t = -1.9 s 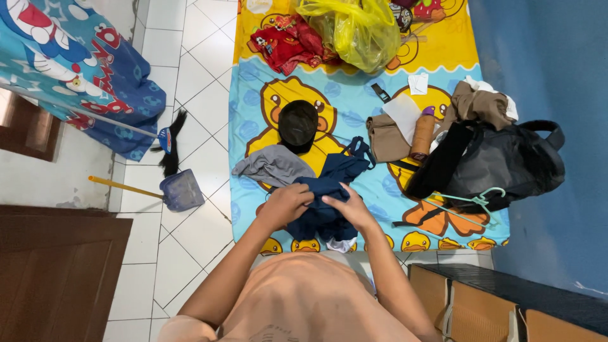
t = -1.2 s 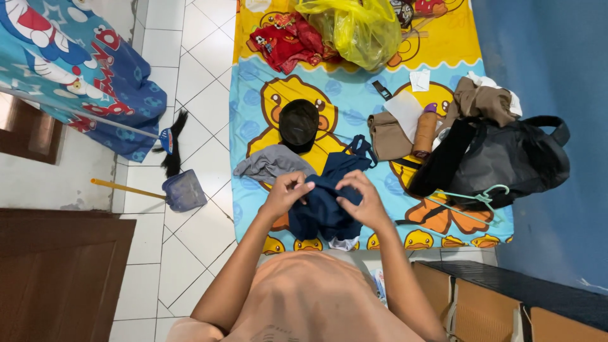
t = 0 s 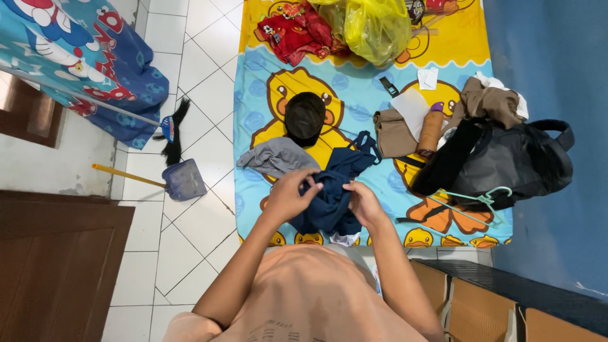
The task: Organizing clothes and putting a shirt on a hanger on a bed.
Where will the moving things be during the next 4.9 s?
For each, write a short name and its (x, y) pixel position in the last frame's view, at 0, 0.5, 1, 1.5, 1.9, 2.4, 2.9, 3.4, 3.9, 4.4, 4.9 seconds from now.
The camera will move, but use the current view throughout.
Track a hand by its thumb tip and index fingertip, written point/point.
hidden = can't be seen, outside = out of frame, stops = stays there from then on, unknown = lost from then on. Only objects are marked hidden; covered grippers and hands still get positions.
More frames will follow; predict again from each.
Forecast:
navy blue shirt: (329, 197) (329, 199) (331, 190) (368, 191) (368, 189) (347, 166) (322, 179) (315, 181) (315, 187) (333, 189) (344, 186)
left hand: (318, 187)/(316, 176) (314, 177)/(316, 174) (328, 169)/(339, 159) (310, 205)/(296, 185) (295, 181)/(294, 177) (264, 151)/(259, 146) (271, 192)/(261, 173) (266, 181)/(259, 173) (266, 201)/(253, 197) (312, 187)/(311, 180) (318, 226)/(309, 200)
right hand: (347, 183)/(345, 184) (344, 178)/(339, 179) (368, 177)/(364, 173) (499, 212)/(493, 204) (496, 231)/(492, 216) (495, 195)/(488, 195) (401, 192)/(403, 186) (341, 201)/(347, 191) (339, 210)/(342, 204) (317, 208)/(317, 205) (361, 187)/(355, 187)

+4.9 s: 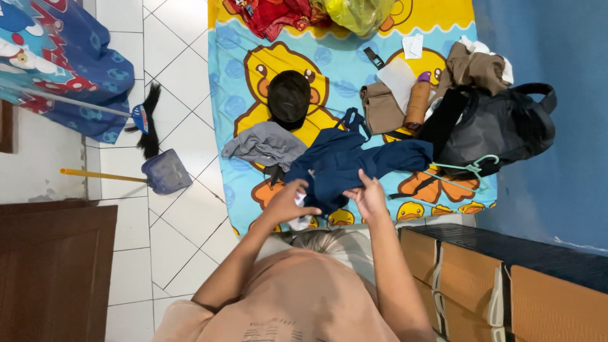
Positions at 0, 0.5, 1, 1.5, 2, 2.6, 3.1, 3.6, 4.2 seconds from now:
navy blue shirt: (342, 169) (352, 153) (338, 164) (343, 173) (335, 173) (335, 164) (334, 181) (319, 182) (327, 164)
left hand: (319, 213)/(307, 186) (324, 190)/(307, 171) (281, 176)/(290, 172) (288, 181)/(294, 179) (256, 175)/(251, 166) (327, 193)/(303, 171) (309, 179)/(305, 170) (296, 180)/(297, 169) (285, 147)/(280, 140)
right hand: (360, 169)/(354, 170) (364, 160)/(366, 155) (374, 152)/(376, 135) (303, 196)/(301, 181) (321, 179)/(327, 177) (323, 166)/(332, 170) (337, 156)/(340, 157) (316, 195)/(322, 163) (368, 146)/(364, 137)

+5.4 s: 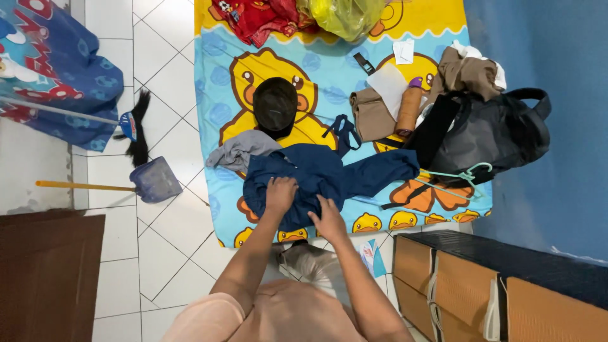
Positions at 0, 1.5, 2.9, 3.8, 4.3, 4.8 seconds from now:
left hand: (297, 189)/(295, 184) (310, 193)/(294, 198) (278, 196)/(275, 195) (304, 201)/(305, 196) (263, 170)/(266, 167) (302, 205)/(296, 193)
right hand: (310, 212)/(318, 195) (324, 224)/(324, 218) (297, 210)/(295, 205) (328, 201)/(336, 203) (355, 188)/(355, 194) (346, 190)/(349, 196)

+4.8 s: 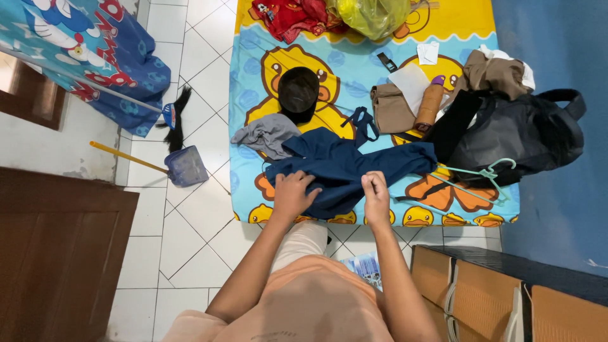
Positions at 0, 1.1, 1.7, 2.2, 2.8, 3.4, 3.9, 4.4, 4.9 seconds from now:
left hand: (319, 191)/(313, 179) (311, 188)/(312, 189) (312, 184)/(314, 184) (316, 185)/(298, 199) (314, 196)/(312, 194) (306, 201)/(301, 199) (323, 180)/(320, 178) (318, 163)/(314, 163) (324, 183)/(325, 177)
right hand: (363, 178)/(364, 185) (371, 175)/(375, 184) (328, 194)/(327, 181) (331, 199)/(329, 193) (331, 190)/(330, 178) (353, 176)/(350, 173) (365, 178)/(361, 175) (370, 175)/(366, 174) (377, 171)/(371, 166)

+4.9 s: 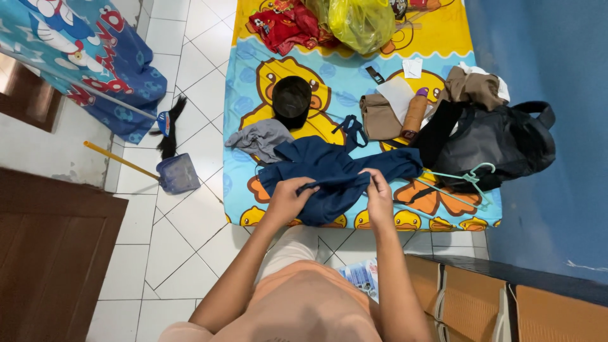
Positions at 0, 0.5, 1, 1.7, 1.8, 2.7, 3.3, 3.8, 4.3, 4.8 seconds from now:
navy blue shirt: (326, 178) (327, 178) (327, 181) (332, 175) (332, 175) (333, 192) (331, 186) (332, 186) (333, 185) (335, 178)
left hand: (315, 190)/(316, 184) (311, 179)/(314, 187) (301, 176)/(312, 172) (343, 205)/(341, 187) (339, 204)/(339, 195) (338, 169)/(330, 167) (329, 181)/(328, 181) (323, 179)/(323, 176) (316, 178)/(321, 169) (334, 185)/(335, 181)
right hand: (366, 179)/(360, 174) (332, 195)/(336, 191) (341, 197)/(340, 193) (384, 179)/(386, 176) (382, 181)/(384, 179) (355, 185)/(359, 187) (355, 184)/(353, 180) (344, 190)/(348, 191) (362, 185)/(362, 181) (384, 181)/(382, 181)

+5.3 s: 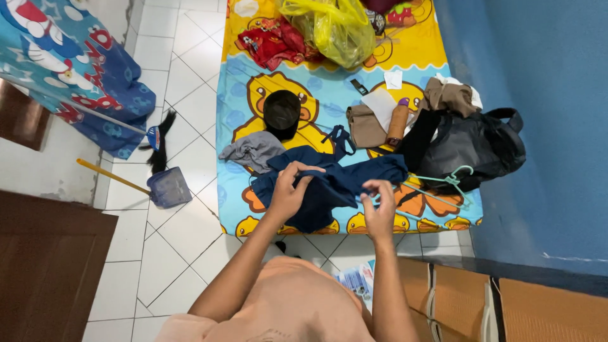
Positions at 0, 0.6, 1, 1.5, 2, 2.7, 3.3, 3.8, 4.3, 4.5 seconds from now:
left hand: (312, 176)/(312, 173) (308, 185)/(312, 180) (329, 196)/(328, 181) (309, 175)/(307, 173) (316, 190)/(314, 186) (318, 181)/(312, 185) (279, 161)/(288, 159) (290, 165)/(299, 167) (312, 190)/(308, 183) (306, 184)/(303, 178)
right hand: (363, 195)/(365, 187) (371, 170)/(367, 166) (351, 173)/(354, 176) (373, 167)/(374, 168) (329, 188)/(334, 161) (347, 187)/(341, 179) (346, 200)/(339, 195) (321, 186)/(318, 176) (344, 178)/(351, 174) (346, 179)/(351, 177)

